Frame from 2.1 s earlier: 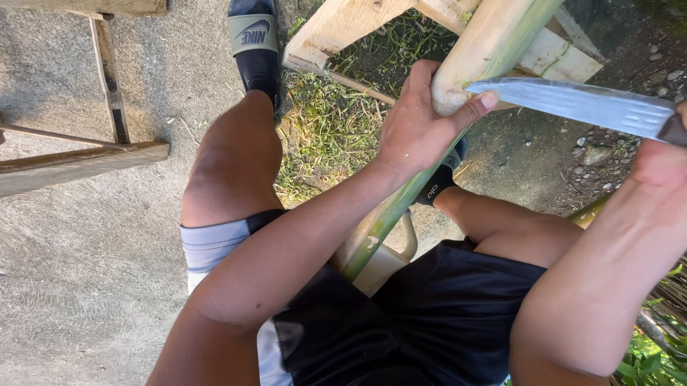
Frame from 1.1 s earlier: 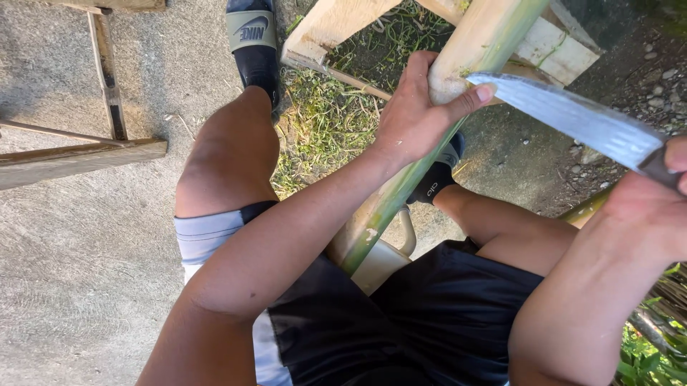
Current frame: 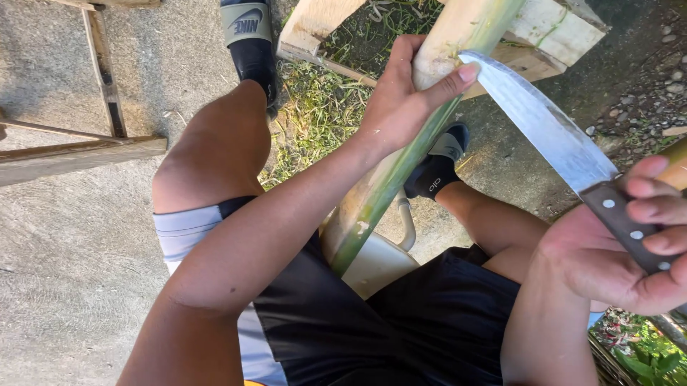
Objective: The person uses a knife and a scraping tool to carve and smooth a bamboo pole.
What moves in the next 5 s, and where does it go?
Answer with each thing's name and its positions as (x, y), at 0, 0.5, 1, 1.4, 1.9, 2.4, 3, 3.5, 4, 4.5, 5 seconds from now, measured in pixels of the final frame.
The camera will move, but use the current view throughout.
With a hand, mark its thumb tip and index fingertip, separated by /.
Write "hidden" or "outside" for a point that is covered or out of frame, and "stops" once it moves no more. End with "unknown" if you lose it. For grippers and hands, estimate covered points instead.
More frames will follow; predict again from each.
large knife with dark handle: (574, 161) (605, 159) (643, 156) (680, 153) (686, 125) outside (565, 156) (584, 147) (564, 147) (537, 160) (609, 149)
left hand: (476, 75)/(436, 44) (467, 59)/(436, 30) (456, 20)/(437, 30) (456, 35)/(431, 30) (442, 20)/(432, 34) (421, 27)/(435, 43) (485, 94)/(419, 49) (485, 83)/(425, 46) (482, 81)/(429, 51) stops

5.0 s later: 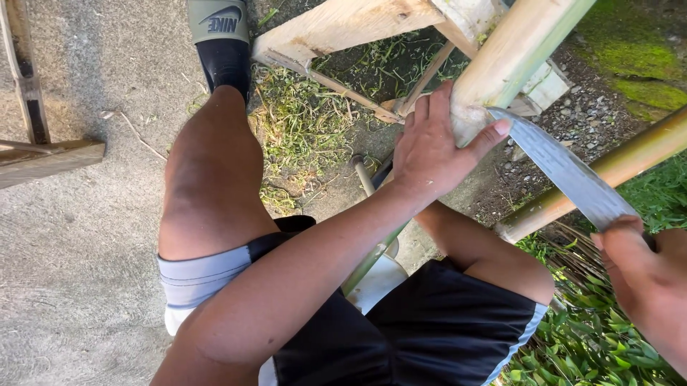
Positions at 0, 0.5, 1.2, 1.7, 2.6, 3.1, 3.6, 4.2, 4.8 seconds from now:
large knife with dark handle: (585, 191) (578, 189) (576, 195) (528, 198) (545, 201) (515, 198) (540, 198) (542, 197) (535, 195)
right hand: (607, 244)/(615, 233) (600, 244)/(608, 241) (590, 245)/(606, 237) (531, 249)/(551, 246) (546, 253)/(572, 245) (505, 245)/(525, 247) (532, 248)/(562, 239) (547, 250)/(573, 243) (535, 243)/(560, 244)

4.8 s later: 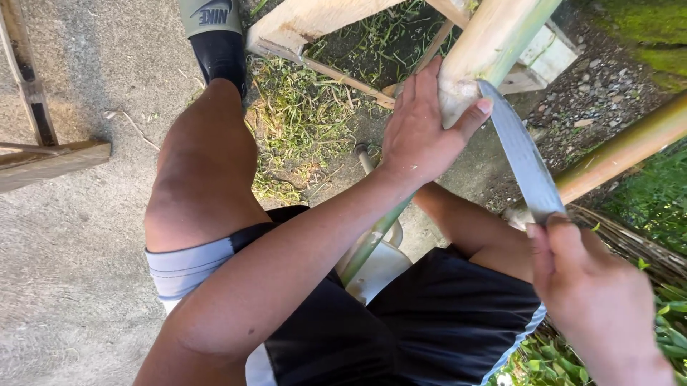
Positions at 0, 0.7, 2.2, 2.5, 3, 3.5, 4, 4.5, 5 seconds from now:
large knife with dark handle: (535, 180) (506, 181) (519, 198) (556, 165) (460, 90) (464, 84) (461, 83) (457, 75) (589, 45)
left hand: (494, 104)/(435, 58) (488, 96)/(434, 53) (472, 79)/(433, 49) (471, 66)/(440, 54) (468, 95)/(454, 77) (465, 93)/(450, 73) (467, 90)/(445, 73) (458, 79)/(445, 63) (456, 58)/(448, 56)
right hand: (535, 231)/(561, 232) (494, 228)/(512, 231) (491, 247)/(521, 233) (528, 221)/(555, 207) (479, 140)/(521, 130) (483, 130)/(529, 123) (477, 120)/(519, 135) (468, 117)/(503, 134) (563, 88)/(562, 120)

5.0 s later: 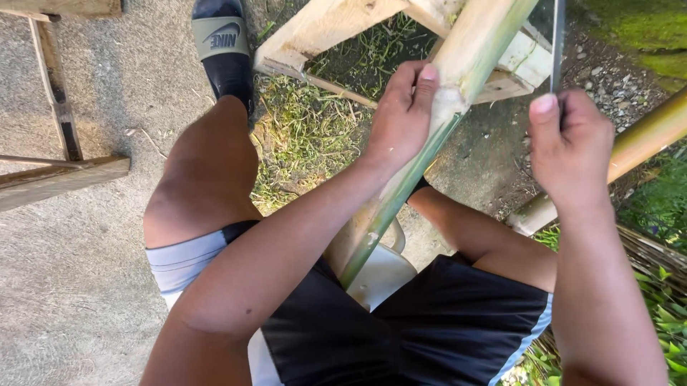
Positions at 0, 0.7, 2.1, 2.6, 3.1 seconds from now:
large knife with dark handle: (557, 54) (595, 109) hidden (615, 93) (607, 110)
partly shaved green bamboo pole: (444, 94) (450, 91) (455, 88) (455, 91) (468, 94)
left hand: (435, 71)/(431, 71) (493, 110)/(424, 53) (494, 100)/(427, 63) (498, 108)/(429, 58) (507, 109)/(440, 70)
right hand: (537, 94)/(541, 124) (602, 138)/(645, 152) unknown

